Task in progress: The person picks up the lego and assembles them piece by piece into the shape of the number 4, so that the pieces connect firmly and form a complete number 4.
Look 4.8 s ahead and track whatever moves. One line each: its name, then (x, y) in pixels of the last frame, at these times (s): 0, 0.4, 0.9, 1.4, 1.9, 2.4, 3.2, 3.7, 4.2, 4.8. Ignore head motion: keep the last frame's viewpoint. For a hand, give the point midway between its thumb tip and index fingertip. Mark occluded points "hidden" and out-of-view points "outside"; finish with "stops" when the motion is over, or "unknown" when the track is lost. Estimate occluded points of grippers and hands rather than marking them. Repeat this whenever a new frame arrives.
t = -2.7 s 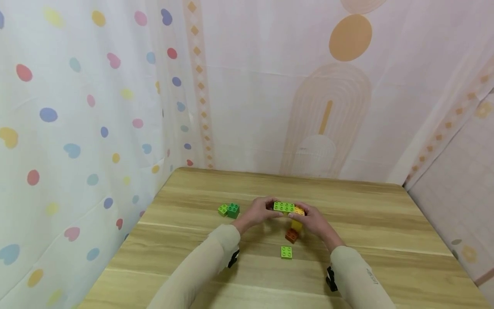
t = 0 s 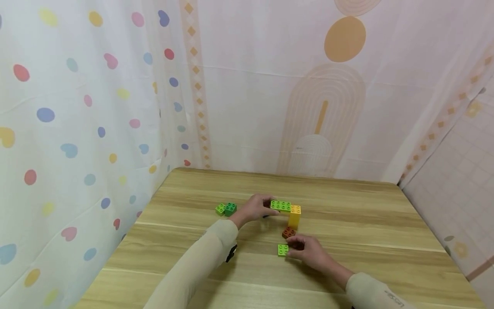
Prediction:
small lime green lego plate: (283, 250) (283, 250) (284, 249) (287, 232) (296, 216) (304, 207) (300, 207) stops
right hand: (273, 246) (270, 249) (270, 248) (274, 231) (283, 216) (290, 207) (288, 206) stops

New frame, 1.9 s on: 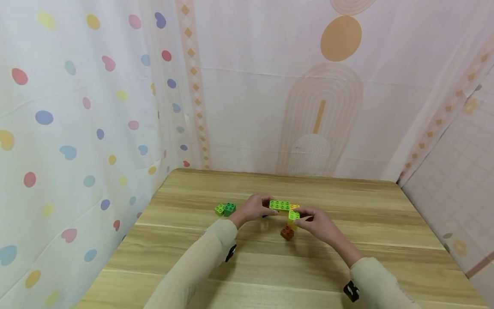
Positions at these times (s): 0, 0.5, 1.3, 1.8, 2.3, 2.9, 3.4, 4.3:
small lime green lego plate: (294, 215) (302, 206) (299, 206) stops
right hand: (281, 215) (289, 206) (286, 206) (283, 206) (284, 206) stops

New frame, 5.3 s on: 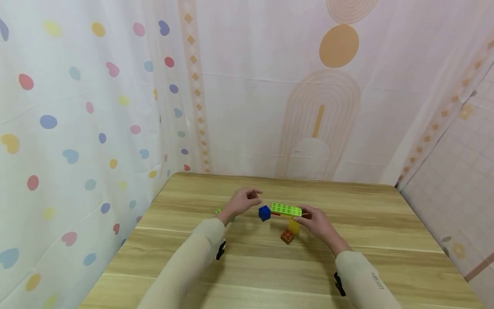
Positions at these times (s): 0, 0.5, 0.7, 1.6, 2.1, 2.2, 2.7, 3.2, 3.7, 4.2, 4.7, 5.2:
dark green lego brick: (231, 213) (231, 213) (231, 213) (231, 213) (231, 213) (231, 213) (232, 214) (232, 212) (234, 207) (236, 203) (239, 201) (245, 196)
left hand: (251, 196) (232, 190) (222, 193) (217, 205) (218, 208) (219, 208) (221, 211) (220, 208) (222, 204) (225, 201) (228, 199) (235, 195)

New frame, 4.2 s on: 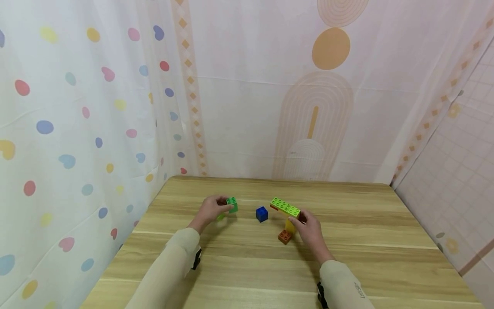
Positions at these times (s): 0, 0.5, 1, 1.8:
dark green lego brick: (232, 204) (235, 202) (242, 197) (261, 191)
left hand: (222, 203) (225, 200) (231, 196) (250, 190)

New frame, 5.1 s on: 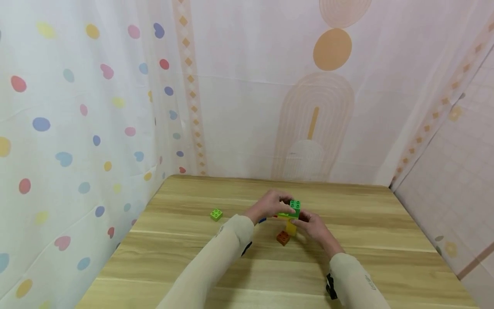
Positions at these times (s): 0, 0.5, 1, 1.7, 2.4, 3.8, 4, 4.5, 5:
blue lego brick: (262, 221) (262, 221) (262, 221) (262, 221) (261, 215) (257, 217) (256, 217) (255, 206) (266, 196)
left hand: (284, 207) (284, 207) (284, 208) (258, 185) (248, 211) (245, 215) (244, 215) (244, 203) (254, 194)

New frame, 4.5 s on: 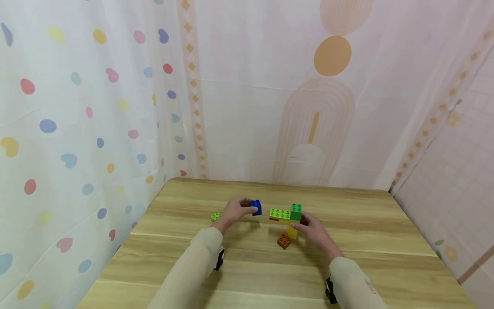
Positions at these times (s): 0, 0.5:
blue lego brick: (256, 208) (267, 198)
left hand: (245, 206) (254, 196)

